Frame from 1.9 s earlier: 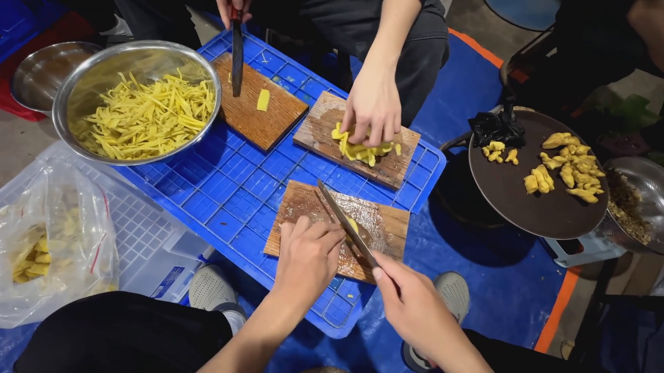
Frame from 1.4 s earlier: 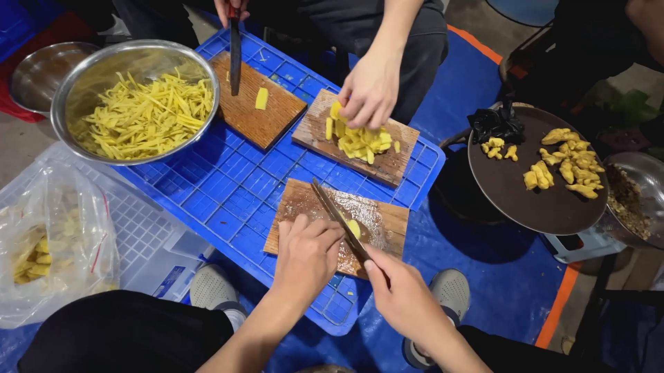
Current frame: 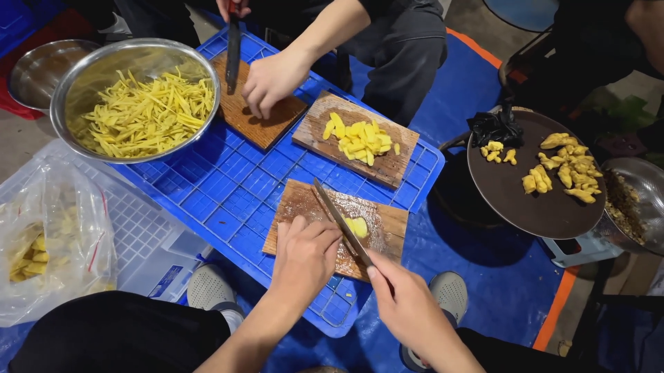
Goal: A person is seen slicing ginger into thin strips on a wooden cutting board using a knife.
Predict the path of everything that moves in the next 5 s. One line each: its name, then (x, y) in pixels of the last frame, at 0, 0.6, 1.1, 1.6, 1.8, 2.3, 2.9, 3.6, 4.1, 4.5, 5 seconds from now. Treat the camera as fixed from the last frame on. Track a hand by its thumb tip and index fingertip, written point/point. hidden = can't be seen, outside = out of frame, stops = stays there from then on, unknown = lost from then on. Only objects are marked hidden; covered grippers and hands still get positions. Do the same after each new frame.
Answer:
kitchen knife with red handle: (358, 250) (369, 266) (382, 258) (394, 256) (396, 254) (428, 237) (446, 278) (426, 222) (470, 203) (459, 198) (442, 196)
small bunch of ginger slices: (357, 227) (357, 227) (357, 227) (372, 226) (376, 226) (385, 223) (385, 221) (386, 163) (375, 154) hidden hidden
left hand: (340, 236)/(342, 234) (338, 233)/(342, 236) (338, 241)/(331, 243) (363, 242)/(360, 216) (376, 239)/(374, 218) (373, 233)/(370, 221) (371, 233)/(365, 224) (377, 176)/(371, 162) (362, 149)/(358, 131) (322, 247)/(335, 239) (178, 188)/(174, 182)
right hand: (373, 272)/(360, 248) (384, 288)/(371, 262) (400, 279)/(392, 257) (402, 284)/(407, 250) (404, 284)/(409, 250) (438, 268)/(438, 248) (468, 281)/(453, 300) (442, 229)/(426, 229) (484, 214)/(466, 216) (471, 209)/(465, 229) (455, 212)/(439, 203)

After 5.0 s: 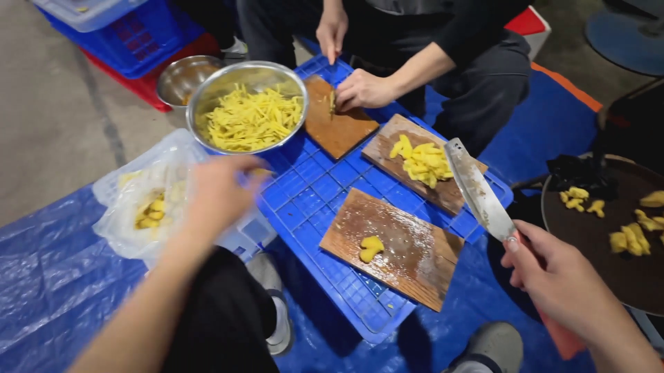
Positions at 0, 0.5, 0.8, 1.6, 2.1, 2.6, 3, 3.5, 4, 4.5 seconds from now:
kitchen knife with red handle: (500, 226) (485, 230) (422, 264) (412, 278) (405, 283) (404, 282) (392, 264) (404, 279) (403, 274) (395, 267)
left hand: (265, 176)/(262, 171) (181, 186)/(172, 180) (351, 250)/(346, 231) (384, 260)/(382, 251) (385, 259)/(382, 253) (384, 257)/(381, 256) stops
right hand: (512, 243)/(497, 233) (491, 257)/(481, 231) (433, 294)/(429, 261) (419, 313)/(415, 279) (417, 322)/(412, 290) (415, 320)/(409, 288) (402, 298)/(398, 268) (410, 303)/(403, 271) (411, 304)/(408, 275) (403, 297)/(399, 268)

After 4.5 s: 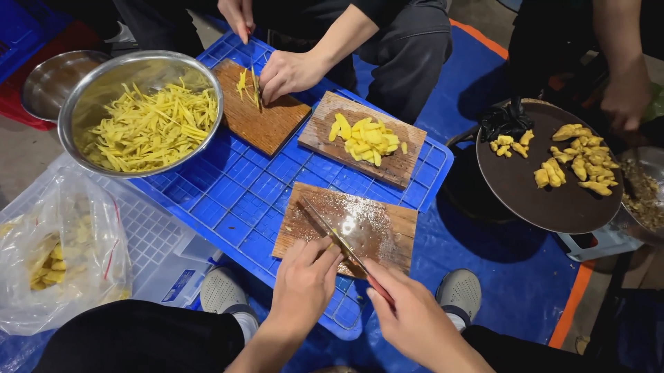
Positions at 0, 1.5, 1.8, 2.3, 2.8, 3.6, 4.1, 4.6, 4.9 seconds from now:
kitchen knife with red handle: (357, 261) (363, 268) (358, 264) (358, 267) (358, 266) (358, 264) (355, 264) (379, 258) (378, 256)
knobby peeled ginger piece: (332, 242) (338, 251) (336, 249) (333, 246) (330, 243) (332, 240) (333, 239) (335, 246) (344, 250)
larger bunch of ginger slices: hidden hidden hidden hidden hidden hidden (353, 230) (353, 230) (367, 227)
left hand: (339, 254)/(339, 248) (340, 254)/(337, 246) (340, 254)/(338, 248) (338, 254)/(337, 248) (337, 254)/(336, 250) (339, 251)/(336, 254) (341, 251)/(336, 255) (343, 253)/(336, 250) (360, 249)/(347, 239)
right hand: (370, 291)/(361, 260) (376, 297)/(362, 262) (372, 293)/(360, 260) (373, 296)/(358, 262) (372, 295)/(357, 261) (378, 294)/(367, 261) (368, 287)/(356, 253) (393, 285)/(386, 253) (395, 284)/(390, 254)

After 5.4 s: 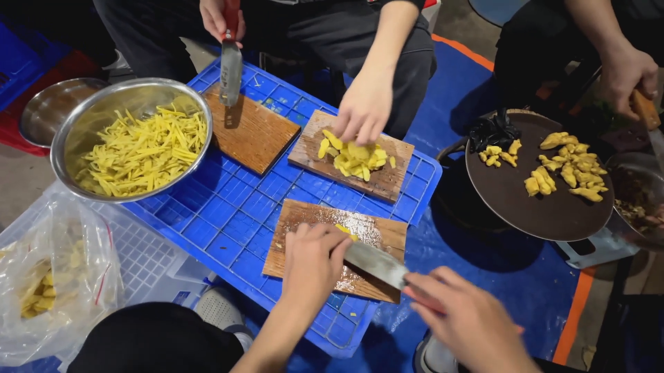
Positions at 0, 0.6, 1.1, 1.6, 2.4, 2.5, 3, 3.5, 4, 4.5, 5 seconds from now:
kitchen knife with red handle: (394, 274) (383, 293) (364, 287) (363, 288) (344, 279) (348, 281) (352, 287) (366, 286) (356, 287) (345, 279) (344, 281)
left hand: (350, 240)/(352, 241) (321, 263)/(320, 257) (325, 273)/(321, 261) (324, 269)/(322, 257) (323, 269)/(321, 265) stops
right hand: (414, 308)/(405, 279) (398, 317)/(389, 284) (378, 317)/(365, 279) (378, 316)/(364, 281) (357, 303)/(348, 275) (365, 309)/(353, 280) (366, 311)/(357, 283) (378, 305)/(364, 278) (370, 311)/(360, 281) (359, 302)/(342, 289) (359, 305)/(344, 280)

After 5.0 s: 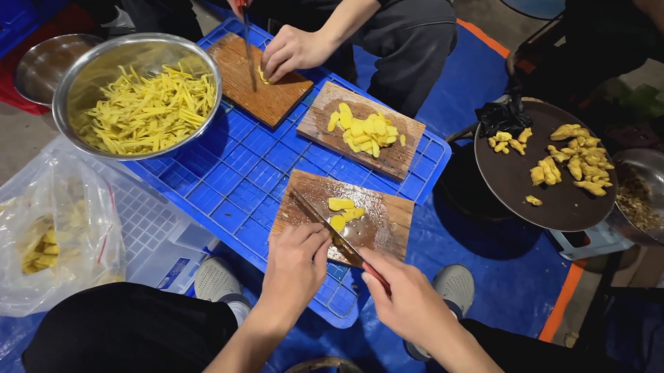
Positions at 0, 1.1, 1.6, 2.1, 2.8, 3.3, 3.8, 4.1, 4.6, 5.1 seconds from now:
kitchen knife with red handle: (354, 253) (379, 255) (384, 247) (431, 243) (424, 271) (421, 268) (418, 249) (416, 184) (408, 171) (483, 168)
larger bunch of ginger slices: (345, 212) (345, 212) (345, 212) (365, 207) (370, 207) (367, 206) (376, 184) (390, 115) (377, 108) hidden
left hand: (329, 240)/(332, 237) (336, 240)/(323, 231) (354, 227)/(350, 211) (349, 217)/(348, 214) (354, 224)/(356, 213) (354, 220)/(357, 217) (361, 200)/(361, 192) (377, 137)/(367, 133) (371, 130)/(371, 125) (359, 145)/(356, 144)
right hand: (368, 276)/(353, 252) (391, 280)/(385, 251) (401, 277)/(395, 253) (435, 268)/(432, 244) (435, 284)/(419, 289) (435, 279)/(429, 294) (430, 256)/(419, 272) (423, 193)/(411, 205) (419, 187)/(405, 186) (505, 192)/(481, 190)

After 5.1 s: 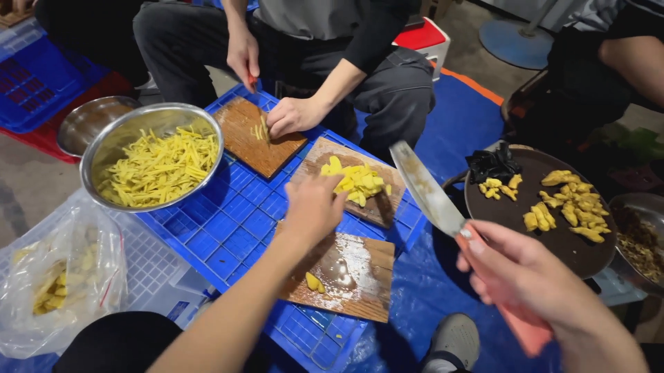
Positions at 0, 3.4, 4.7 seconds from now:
kitchen knife with red handle: (449, 221) hidden (366, 304)
rounded peeled ginger chunk: hidden (29, 193) (334, 276)
left hand: (342, 196)/(340, 194) (6, 205)/(18, 193) (329, 288)/(337, 279)

